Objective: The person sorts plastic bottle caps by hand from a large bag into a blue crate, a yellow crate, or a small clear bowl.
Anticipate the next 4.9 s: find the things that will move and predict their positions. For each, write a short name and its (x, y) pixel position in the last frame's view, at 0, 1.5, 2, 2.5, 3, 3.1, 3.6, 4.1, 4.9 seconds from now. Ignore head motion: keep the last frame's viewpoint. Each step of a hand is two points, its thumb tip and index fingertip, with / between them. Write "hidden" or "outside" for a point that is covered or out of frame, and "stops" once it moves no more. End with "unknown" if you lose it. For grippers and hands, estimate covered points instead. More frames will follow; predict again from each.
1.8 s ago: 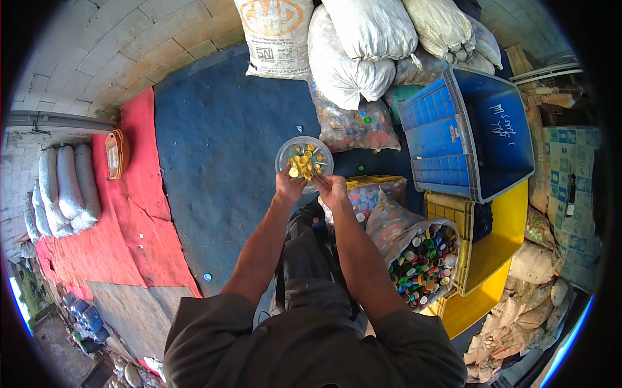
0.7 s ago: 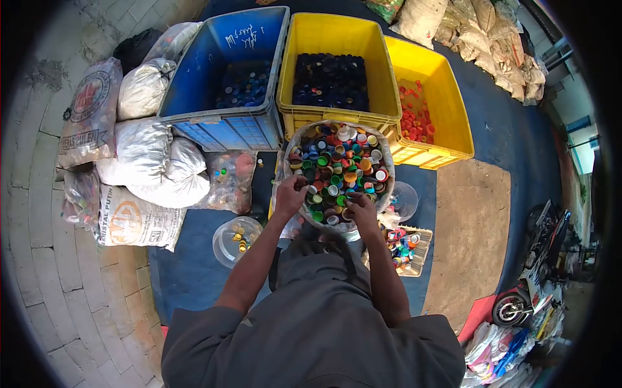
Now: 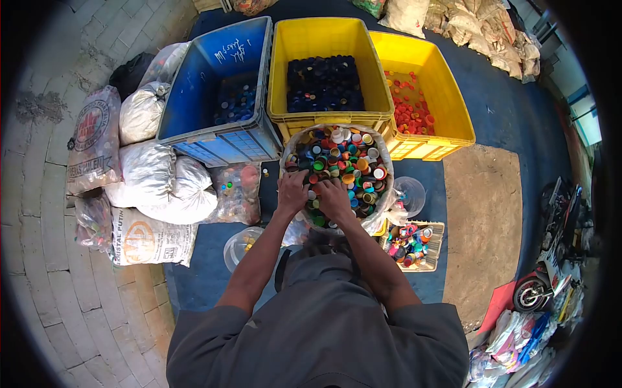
handful of red bottle caps: hidden (307, 181) (297, 196) (313, 175) (322, 165) (319, 162) (296, 186) (305, 187) (305, 176)
handful of orange and red bottle caps: hidden hidden hidden (365, 171) (373, 195) (369, 190) (355, 181) (368, 193) (354, 204)
left hand: (307, 186)/(306, 170) (301, 165)/(316, 167) (296, 179)/(301, 178) (323, 172)/(321, 164) (336, 165)/(335, 157) (333, 158)/(330, 152) (293, 167)/(298, 172) (317, 183)/(317, 179) (318, 172)/(314, 171)
right hand: (322, 196)/(318, 187) (353, 181)/(354, 176) (343, 164)/(343, 158) (352, 165)/(358, 150) (383, 177)/(375, 178) (369, 179)/(367, 181) (348, 181)/(352, 175) (375, 181)/(369, 182) (360, 188)/(355, 192)

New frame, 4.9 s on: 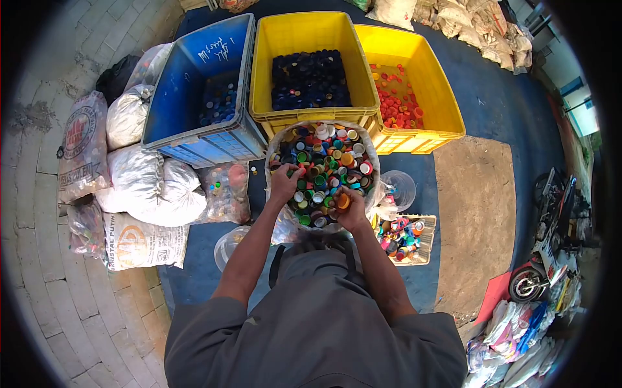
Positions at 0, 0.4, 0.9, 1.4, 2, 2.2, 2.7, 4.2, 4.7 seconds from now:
large plastic bag of mixed bottle caps: (323, 176) (323, 176) (323, 176) (323, 176) (323, 176) (323, 176) (321, 175) (325, 189) (326, 180)
handful of red bottle caps: (291, 175) (290, 182) (310, 183) (332, 178) (397, 106) (397, 106) (397, 106) hidden hidden
handful of orange and red bottle caps: (342, 201) (327, 187) (339, 189) (360, 189) (404, 109) (404, 109) (404, 109) hidden hidden
left hand: (302, 171)/(298, 170) (280, 174)/(286, 176) (301, 173)/(310, 173) (336, 163)/(343, 164) (389, 74)/(391, 85) (329, 93)/(339, 97) (272, 166)/(268, 172) (273, 161)/(270, 166) (269, 153)/(276, 158)
right hand: (345, 186)/(340, 190) (322, 174)/(314, 175) (337, 173)/(333, 175) (370, 192)/(369, 174) (427, 126)/(424, 121) (416, 152)/(414, 146) (375, 180)/(379, 184) (371, 148)/(371, 154) (373, 133)/(373, 138)

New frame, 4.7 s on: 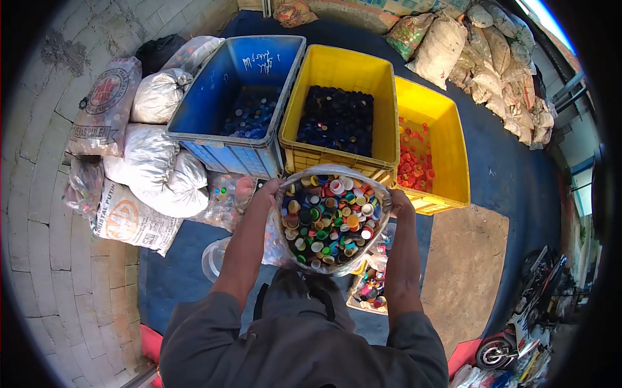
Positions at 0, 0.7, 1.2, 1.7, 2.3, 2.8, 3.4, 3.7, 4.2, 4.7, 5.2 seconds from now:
left hand: (285, 179)/(289, 186) (301, 157)/(295, 161) (292, 162)/(290, 166) (276, 230)/(276, 234) (269, 220)/(278, 221) (267, 219)/(277, 223) (268, 215)/(266, 220) (295, 226)/(290, 218) (312, 246)/(309, 236) (331, 236)/(331, 224) (316, 222)/(316, 218)
right hand: (386, 188)/(385, 193) (365, 174)/(367, 175) (364, 174)/(365, 179) (361, 242)/(362, 245) (370, 236)/(364, 237) (373, 245)/(368, 240) (373, 240)/(370, 245) (354, 236)/(358, 230) (348, 236)/(358, 224) (367, 248)/(370, 240) (337, 255)/(346, 247)

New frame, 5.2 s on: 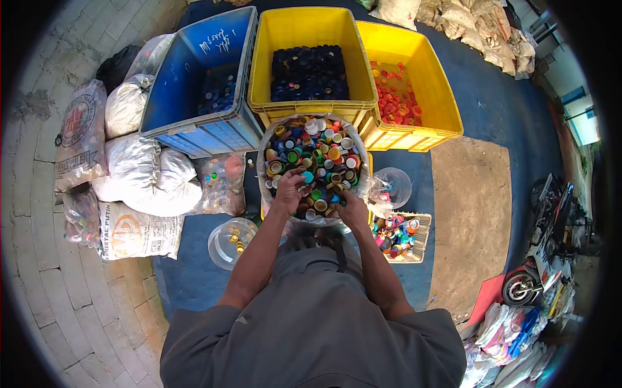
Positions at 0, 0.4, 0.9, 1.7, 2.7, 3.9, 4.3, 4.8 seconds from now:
handful of teal and light blue bottle caps: (306, 178) (301, 197) (302, 195) (299, 200) (289, 195) (287, 184) (289, 198) (300, 167)
handful of light blue bottle caps: hidden (324, 190) (322, 191) (328, 184) (311, 181) (322, 190) (324, 184) (344, 195)
left hand: (303, 175)/(303, 171) (308, 182)/(310, 185) (314, 185)/(317, 196) (308, 189)/(311, 198) (300, 192)/(295, 184) (296, 169)/(295, 172) (291, 178)/(293, 182) (315, 164)/(304, 157)
right hand: (335, 206)/(342, 196) (324, 198)/(331, 188) (319, 199)/(321, 185) (321, 182)/(324, 179) (308, 185)/(306, 173) (316, 195)/(316, 180) (322, 181)/(322, 176) (352, 182)/(343, 183)

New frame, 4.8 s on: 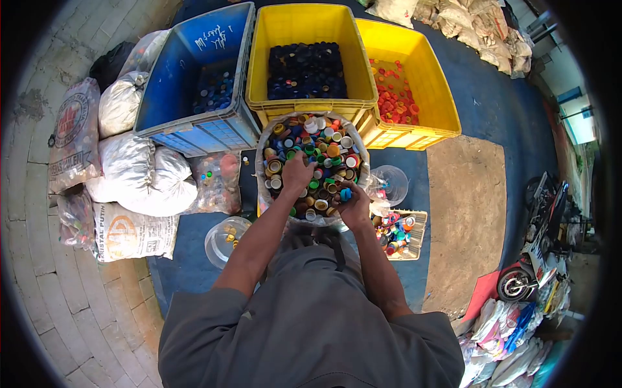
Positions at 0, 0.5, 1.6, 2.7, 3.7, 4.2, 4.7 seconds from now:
handful of teal and light blue bottle caps: (299, 167) (289, 177) (280, 203) (295, 171) (189, 92) hidden hidden
handful of light blue bottle caps: (345, 195) (349, 198) (323, 149) (327, 176) (204, 89) hidden hidden
left hand: (316, 164)/(304, 157) (295, 161)/(295, 161) (286, 187)/(288, 191) (289, 169)/(297, 156) (190, 89)/(197, 84) (272, 148)/(268, 142) (271, 141)/(267, 134)
right hand: (353, 183)/(344, 183) (358, 177)/(352, 188) (306, 152)/(319, 143) (338, 179)/(324, 159) (264, 78)/(262, 72) (344, 176)/(342, 167) (325, 166)/(326, 160)

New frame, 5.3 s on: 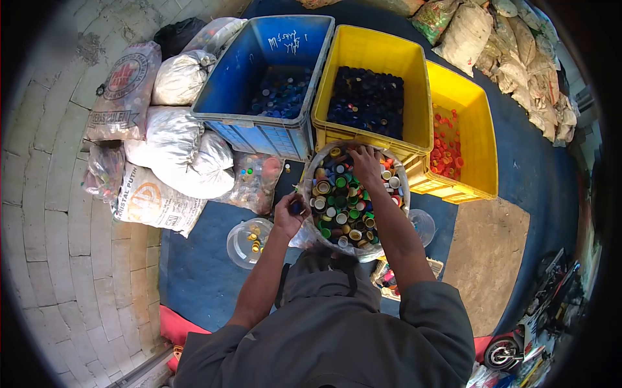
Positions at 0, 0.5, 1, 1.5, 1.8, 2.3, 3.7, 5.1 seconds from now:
handful of dark blue bottle caps: (295, 207) (307, 198) (357, 212) (362, 202) (357, 201) (345, 212) (320, 230) (339, 159)
handful of dark blue bottle caps: hidden (394, 190) (397, 232) (389, 242) (387, 236) (366, 208) (376, 202) (373, 249)
left hand: (291, 195)/(299, 194) (317, 196)/(313, 190) (363, 216)/(369, 212) (364, 209)/(373, 205) (361, 208)/(363, 202) (358, 217)/(355, 213) (327, 215)/(328, 213) (350, 162)/(343, 159)
right hand: (358, 162)/(350, 151) (394, 187)/(396, 181) (397, 223)/(397, 220) (383, 240)/(388, 236) (381, 233)/(385, 229) (366, 212)/(365, 204) (369, 200)/(374, 191) (377, 231)/(373, 239)

